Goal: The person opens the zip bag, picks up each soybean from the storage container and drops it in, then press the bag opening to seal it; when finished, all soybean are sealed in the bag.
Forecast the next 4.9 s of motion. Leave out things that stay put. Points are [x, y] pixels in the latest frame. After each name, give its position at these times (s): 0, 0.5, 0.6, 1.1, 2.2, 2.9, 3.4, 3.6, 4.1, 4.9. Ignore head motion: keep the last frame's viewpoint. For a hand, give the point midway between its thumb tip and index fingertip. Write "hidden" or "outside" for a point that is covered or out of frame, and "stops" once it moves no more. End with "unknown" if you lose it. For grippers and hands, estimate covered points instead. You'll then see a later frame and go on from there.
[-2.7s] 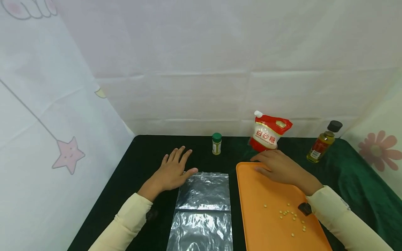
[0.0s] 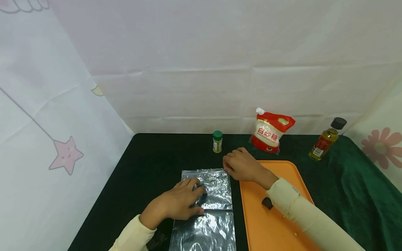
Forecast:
left hand: [200, 202] [197, 194] [195, 188] [192, 167] [194, 172] [198, 179] [200, 179] [201, 180] [199, 179] [194, 175]
right hand: [221, 169] [221, 166] [221, 165] [222, 166] [220, 169] [206, 180] [206, 182] [206, 182] [205, 184] [205, 193]

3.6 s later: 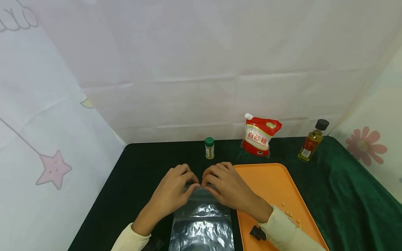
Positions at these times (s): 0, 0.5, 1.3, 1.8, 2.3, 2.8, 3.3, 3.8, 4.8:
left hand: [193, 186] [191, 186] [187, 182] [186, 181] [182, 178] [176, 174] [175, 173] [182, 179] [177, 190]
right hand: [199, 188] [198, 190] [198, 200] [196, 203] [196, 205] [197, 209] [197, 207] [198, 199] [216, 174]

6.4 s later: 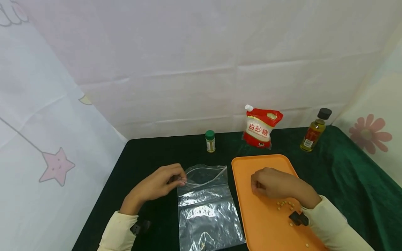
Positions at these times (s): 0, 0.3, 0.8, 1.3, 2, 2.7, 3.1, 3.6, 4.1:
soybean: [251, 184] [248, 180] [242, 171] [226, 167] hidden hidden hidden hidden hidden
soybean: [285, 196] [285, 196] [285, 196] [285, 196] [285, 196] [285, 196] [280, 190] [274, 183] [268, 177]
right hand: [250, 191] [244, 181] [238, 169] [225, 166] [221, 166] [273, 188] [280, 195] [278, 194] [264, 178]

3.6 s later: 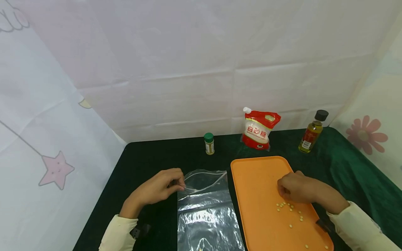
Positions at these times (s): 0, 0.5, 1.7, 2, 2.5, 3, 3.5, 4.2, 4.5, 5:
soybean: [273, 184] [267, 178] [229, 164] [217, 167] hidden hidden hidden hidden hidden hidden
soybean: [277, 204] [277, 204] [277, 204] [277, 204] [277, 204] [277, 204] [277, 204] [263, 189] [261, 178] [254, 175]
right hand: [277, 196] [262, 179] [227, 163] [214, 166] [221, 165] [257, 182] [270, 202] [258, 190] [257, 177] [252, 173]

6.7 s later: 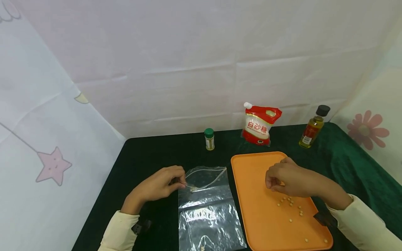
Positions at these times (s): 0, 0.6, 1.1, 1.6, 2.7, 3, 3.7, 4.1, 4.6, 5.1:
soybean: [278, 204] hidden hidden [262, 171] [228, 163] [216, 166] hidden hidden hidden hidden
right hand: [265, 190] [270, 205] [266, 198] [258, 171] [226, 162] [214, 164] [239, 169] [264, 182] [275, 200] [272, 200]

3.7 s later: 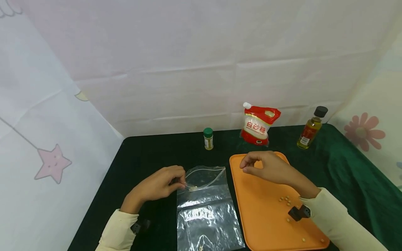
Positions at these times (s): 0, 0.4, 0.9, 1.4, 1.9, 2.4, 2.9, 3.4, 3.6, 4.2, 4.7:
soybean: [280, 200] [280, 200] hidden hidden hidden hidden [238, 178] [225, 168] [219, 168] hidden hidden
right hand: [238, 169] [262, 182] [273, 200] [270, 200] [267, 199] [255, 196] [233, 177] [221, 166] [216, 166] [230, 168] [270, 183]

